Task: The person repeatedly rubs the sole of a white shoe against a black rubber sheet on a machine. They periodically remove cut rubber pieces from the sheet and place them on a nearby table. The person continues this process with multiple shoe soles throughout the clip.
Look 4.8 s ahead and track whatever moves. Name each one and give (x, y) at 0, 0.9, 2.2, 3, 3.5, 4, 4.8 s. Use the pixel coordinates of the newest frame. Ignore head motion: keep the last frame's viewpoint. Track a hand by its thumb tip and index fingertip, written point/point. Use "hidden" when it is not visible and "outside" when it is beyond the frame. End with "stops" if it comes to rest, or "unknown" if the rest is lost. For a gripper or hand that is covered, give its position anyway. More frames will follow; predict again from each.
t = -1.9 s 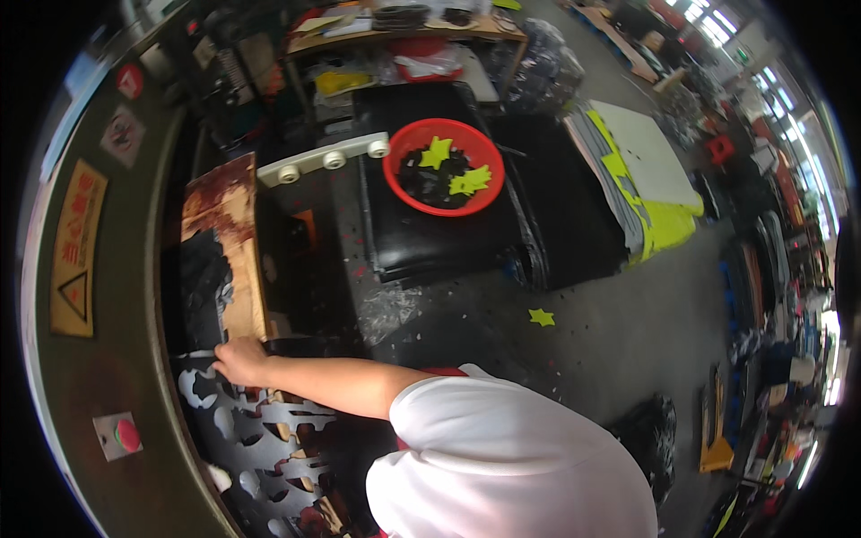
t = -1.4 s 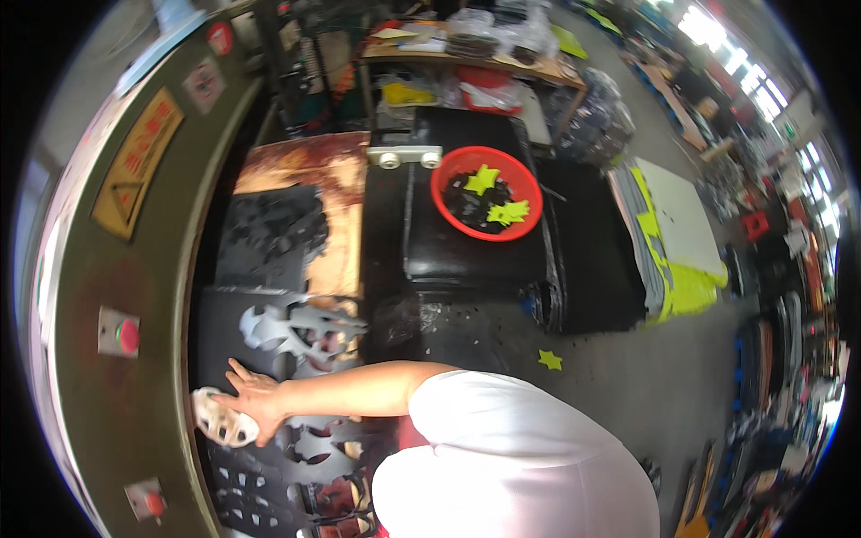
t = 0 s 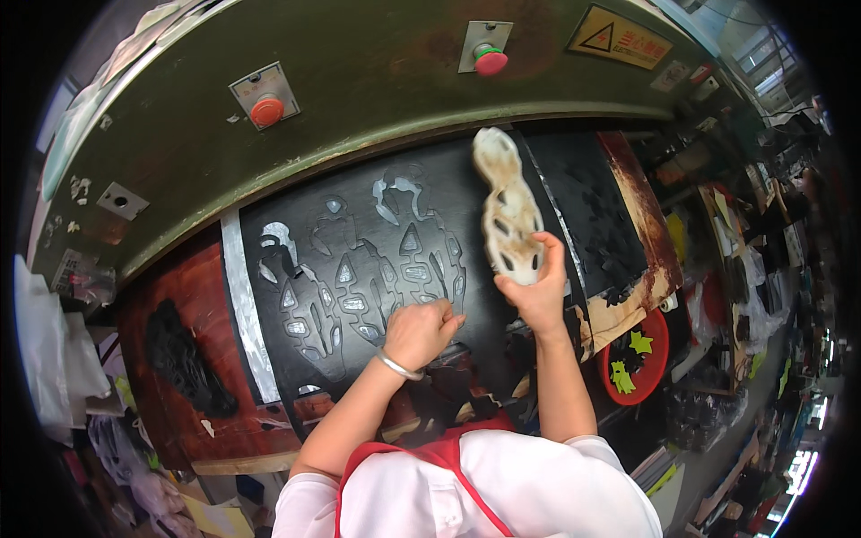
white sole-shaped cutting die: (509, 208) (445, 203) (522, 266) (588, 262) (640, 283) (642, 301) (642, 301)
black rubber sheet with cutouts: (383, 276) (373, 301) (407, 314) (407, 314) (407, 314) (400, 306) (414, 297)
bunch of black rubber cutouts: (428, 262) (428, 262) (428, 262) (471, 298) (446, 290) (291, 103) (379, 250)
red wooden sliding table: (404, 350) (393, 325) (434, 371) stops
left hand: (462, 321)/(444, 324) (248, 347)/(252, 350) (269, 433)/(254, 421) (528, 335)/(528, 352) (531, 342)/(531, 327) outside (399, 256)/(412, 262)
right hand: (496, 277)/(527, 234) (466, 121)/(546, 103) (496, 329)/(537, 273) (608, 301)/(595, 259) (617, 327)/(646, 298) (515, 386)/(517, 362) (493, 376)/(496, 378)

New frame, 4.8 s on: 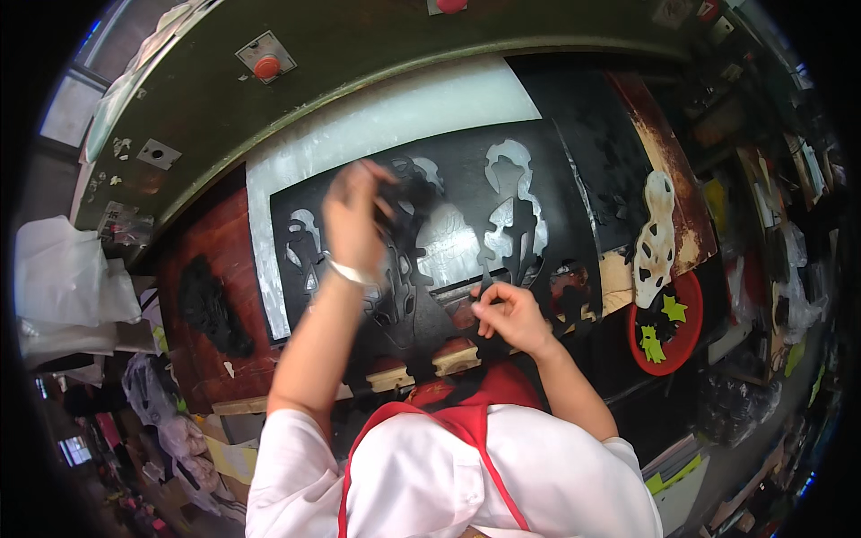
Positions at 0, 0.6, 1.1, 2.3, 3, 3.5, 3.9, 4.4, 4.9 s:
black rubber sheet with cutouts: (430, 242) (433, 243) (443, 252) (440, 239) (445, 239) (456, 242) (469, 245) (469, 243) (430, 305)
bunch of black rubber cutouts: (404, 202) (374, 272) (293, 199) (179, 252) (104, 352) (131, 311) (223, 329) (233, 326) (233, 326)
left hand: (363, 174)/(381, 181) (406, 334)/(413, 323) (204, 165)/(230, 164) (87, 306)/(105, 287) (51, 387)/(51, 362) (96, 319)/(97, 312) (234, 345)/(232, 335) (338, 388)/(316, 374) (382, 533)/(373, 527)
right hand: (477, 306)/(482, 310) (421, 334)/(423, 331) (430, 342)/(432, 337) (367, 354)/(376, 355) (391, 381)/(378, 343) (443, 336)/(436, 317) (460, 321)/(457, 304) (613, 261)/(623, 263) (541, 246)/(540, 235)

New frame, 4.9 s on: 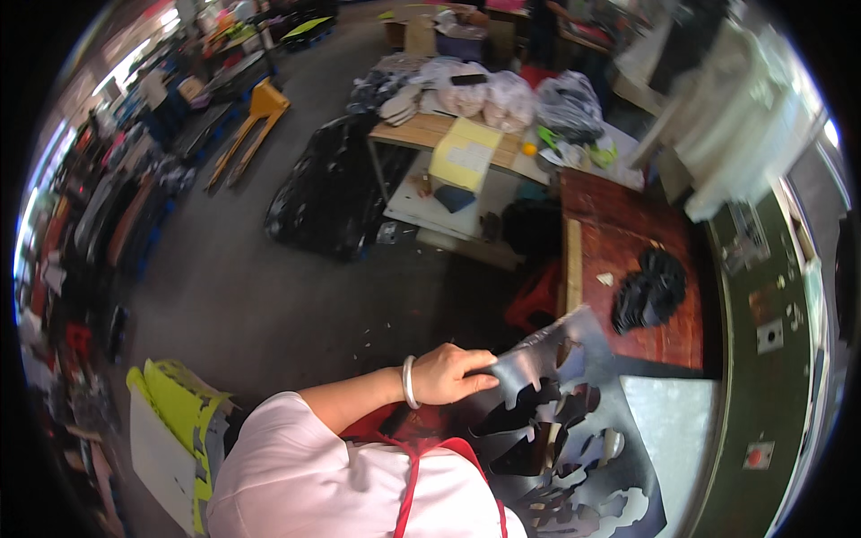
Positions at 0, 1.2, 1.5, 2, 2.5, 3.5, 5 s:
black rubber sheet with cutouts: (565, 444) (312, 213) (344, 149) (329, 198) stops
black rubber sheet: (242, 424) (242, 424) (242, 424) (242, 424) (242, 424) (269, 523) (151, 473)
left hand: (495, 384)/(495, 368) (205, 170)/(203, 164) (265, 113)/(256, 112) (270, 369)/(274, 374) (313, 413)/(322, 413) (339, 465)/(352, 474) (215, 475)/(224, 482)
right hand: outside (354, 141)/(362, 134) (375, 96)/(387, 88) (329, 214)/(333, 211) (292, 280)/(290, 279) (265, 345)/(258, 354) (213, 495)/(215, 517)

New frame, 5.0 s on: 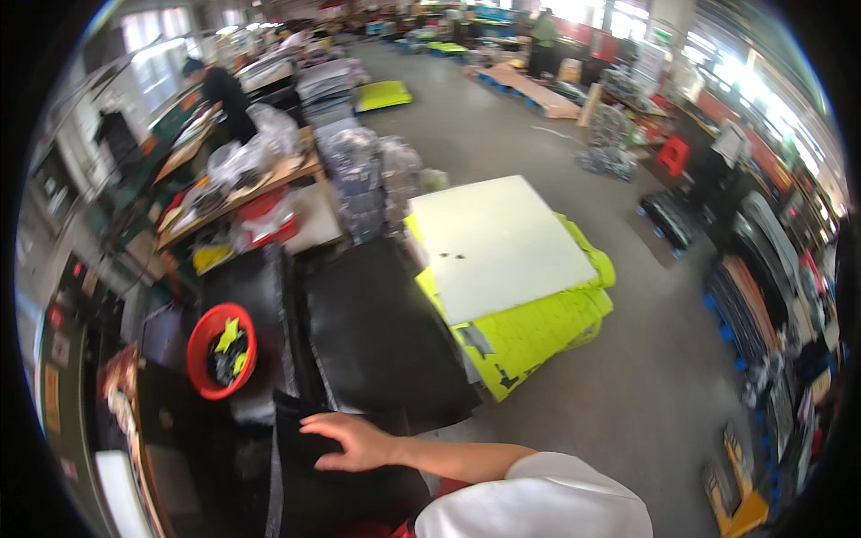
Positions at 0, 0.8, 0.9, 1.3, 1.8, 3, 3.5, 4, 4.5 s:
white sole-shaped cutting die: hidden (130, 419) (130, 419) (130, 419) (130, 419) (130, 419) (124, 406) (110, 404) (112, 438)
black rubber sheet: (343, 477) hidden hidden hidden outside (126, 494) (126, 489) (126, 489) outside
right hand: (322, 464)/(307, 428) outside outside (151, 520)/(155, 522) (135, 483)/(129, 473) (132, 476)/(132, 472) (136, 428)/(130, 402) (118, 428)/(116, 394) (114, 421)/(117, 436)

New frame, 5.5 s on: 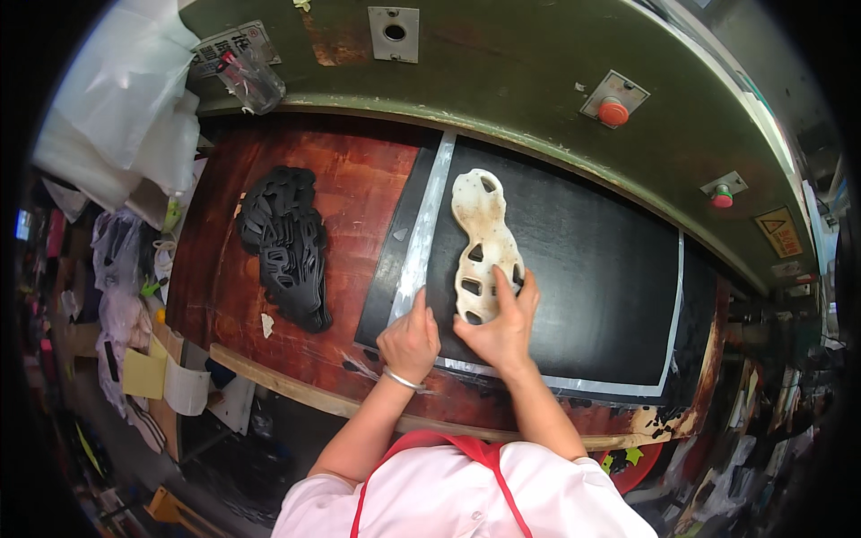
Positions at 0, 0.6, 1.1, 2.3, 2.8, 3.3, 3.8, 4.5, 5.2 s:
white sole-shaped cutting die: (486, 246) (500, 215) hidden (495, 227) (538, 236) (580, 245) (556, 245) (552, 259) (561, 186)
red wooden sliding table: (451, 356) (514, 314) (525, 232) (483, 347) (483, 347) (483, 347) (483, 347) (483, 347) (518, 275)
black rubber cutout: hidden hidden hidden (470, 263) (487, 266) (492, 257) (485, 240) (479, 253) (488, 189)
left hand: (427, 311)/(420, 287) (439, 257)/(435, 231) (450, 216)/(449, 210) (440, 305)/(442, 285) (496, 317)/(477, 324) (491, 321)/(465, 336) (487, 319)/(460, 332) (451, 182)/(432, 188) (461, 282)/(456, 260)
right hand: (461, 315)/(498, 265) (602, 281)/(634, 254) (694, 192)/(735, 217) (481, 305)/(526, 241) (554, 291)/(560, 241) (594, 322)/(598, 267) (543, 317)/(574, 274) (533, 322)/(570, 280) (709, 189)/(743, 209)

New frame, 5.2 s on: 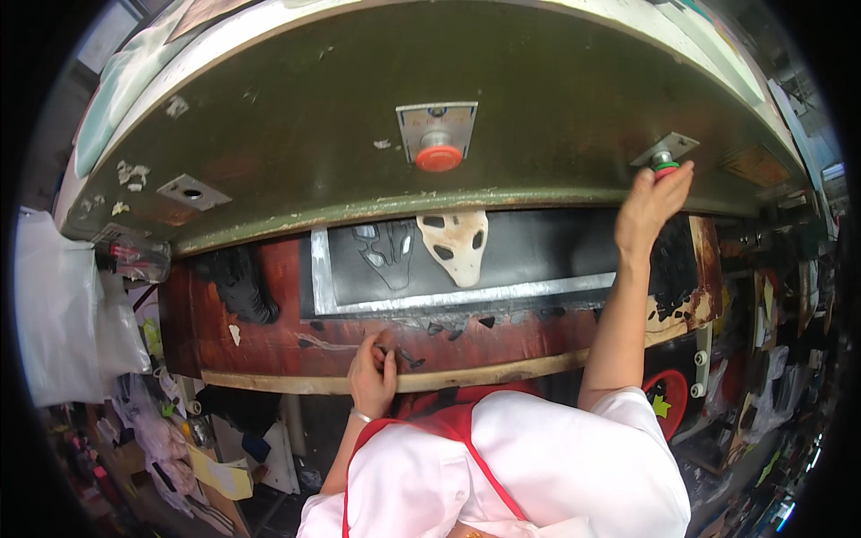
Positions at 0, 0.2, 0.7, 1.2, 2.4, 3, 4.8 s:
white sole-shaped cutting die: (452, 237) (452, 237) (452, 237) (462, 239) (541, 302) (536, 318) (505, 211)
red wooden sliding table: (444, 330) (454, 290) (571, 252) (561, 308) (455, 417) (455, 417) (485, 288)
left hand: (389, 357)/(377, 339) (382, 304)/(376, 291) (388, 290)/(386, 279) (404, 332)/(397, 314) (477, 393)/(458, 401) (450, 283)/(439, 296) (405, 316)/(399, 325)
right hand: (637, 166)/(695, 170) (609, 161)/(678, 173) (535, 298)/(540, 292) (480, 291)/(509, 237) (534, 370)/(573, 330) (543, 396)/(573, 349) (538, 313)/(540, 308)

